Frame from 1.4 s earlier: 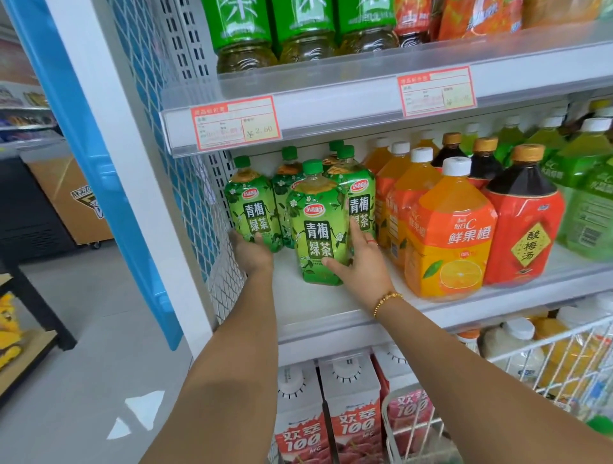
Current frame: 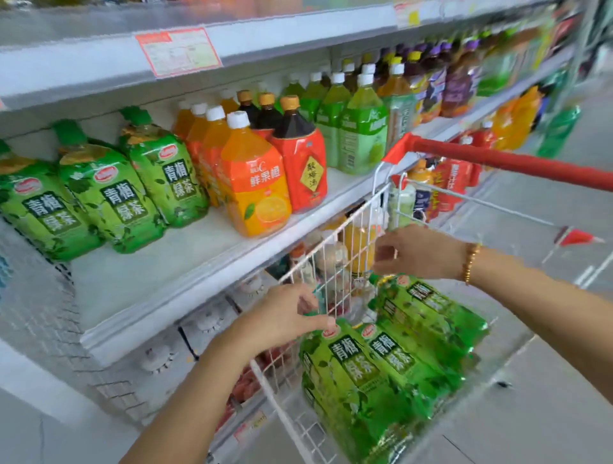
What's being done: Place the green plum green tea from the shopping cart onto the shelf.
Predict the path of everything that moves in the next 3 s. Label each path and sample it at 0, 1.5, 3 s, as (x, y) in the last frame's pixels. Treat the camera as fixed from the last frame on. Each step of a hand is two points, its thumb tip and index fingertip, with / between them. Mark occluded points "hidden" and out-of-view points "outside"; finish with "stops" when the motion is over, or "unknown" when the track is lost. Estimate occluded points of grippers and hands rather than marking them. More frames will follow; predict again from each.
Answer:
green plum tea bottle: (352, 381) (329, 305) (56, 227)
green plum tea bottle: (431, 314) (420, 301) (168, 202)
left hand: (340, 315)/(316, 313) (342, 315)/(310, 277) (88, 240)/(37, 258)
right hand: (369, 267)/(381, 266) (394, 316)/(413, 290) (169, 221)/(203, 174)

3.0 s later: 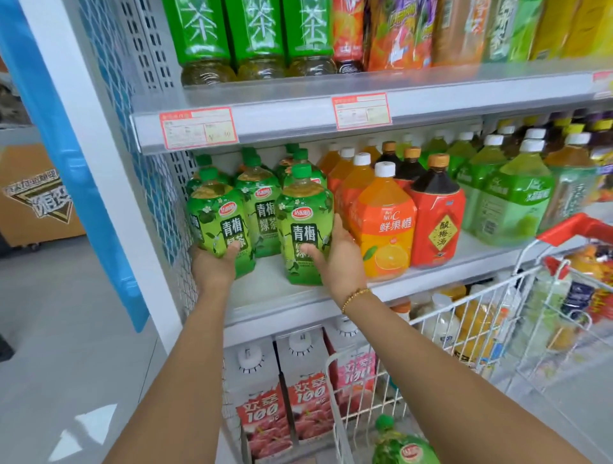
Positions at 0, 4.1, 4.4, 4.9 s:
green plum tea bottle: (220, 225) (198, 180) stops
green plum tea bottle: (306, 228) (318, 201) stops
green plum tea bottle: hidden (231, 228) (216, 242) (227, 245)
green plum tea bottle: hidden (330, 223) (280, 232) (282, 235)
left hand: (237, 241)/(202, 244) (258, 262)/(213, 190) (235, 246)/(191, 200) (225, 218)/(196, 187)
right hand: (300, 243)/(338, 210) (343, 259)/(336, 182) (287, 251)/(293, 186) (278, 232)/(294, 185)

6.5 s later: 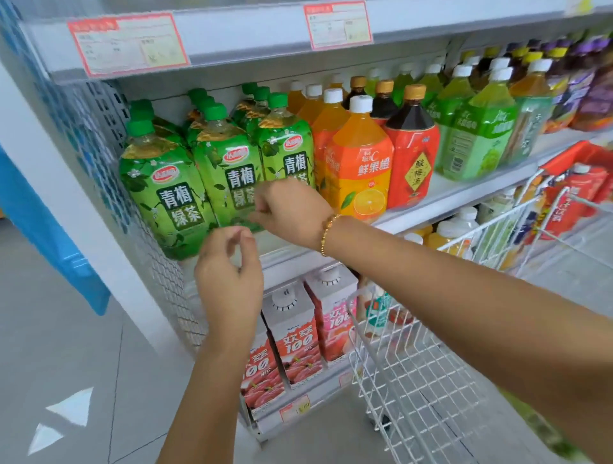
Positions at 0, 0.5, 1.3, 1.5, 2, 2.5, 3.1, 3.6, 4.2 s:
green plum tea bottle: (541, 426) (544, 375) (540, 262) (509, 166) (312, 129) (303, 158) (305, 170) stops
white wire shopping cart with red handle: (469, 335) (469, 335) (469, 335) (469, 335) (469, 335) (469, 335) (469, 335) (548, 304) outside
left hand: (248, 228)/(245, 229) (398, 277)/(390, 268) (500, 326)/(433, 250) (525, 267)/(436, 191) (327, 199)/(277, 154) (306, 202)/(281, 176) (323, 205)/(297, 193) outside outside
right hand: (254, 211)/(264, 206) (512, 353)/(531, 337) (494, 284)/(558, 275) (460, 215)/(526, 188) (397, 289)/(401, 275) (377, 372)/(365, 351) (522, 246)/(506, 238) outside outside

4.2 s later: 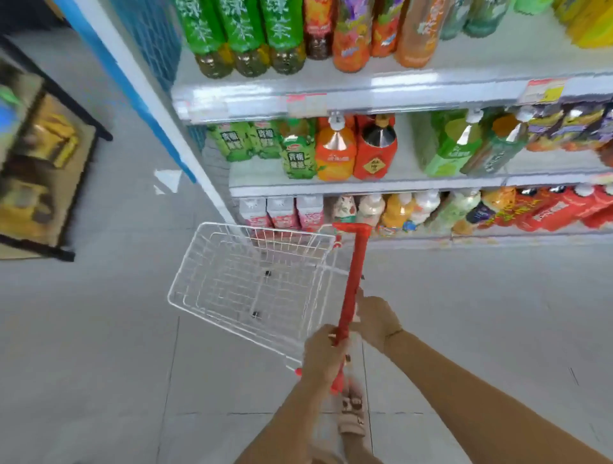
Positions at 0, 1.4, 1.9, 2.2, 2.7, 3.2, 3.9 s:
white wire shopping cart with red handle: (268, 287) outside outside outside outside outside outside
left hand: (350, 338)/(347, 338) outside outside outside outside outside outside
right hand: (350, 321)/(356, 288) outside outside outside outside outside outside

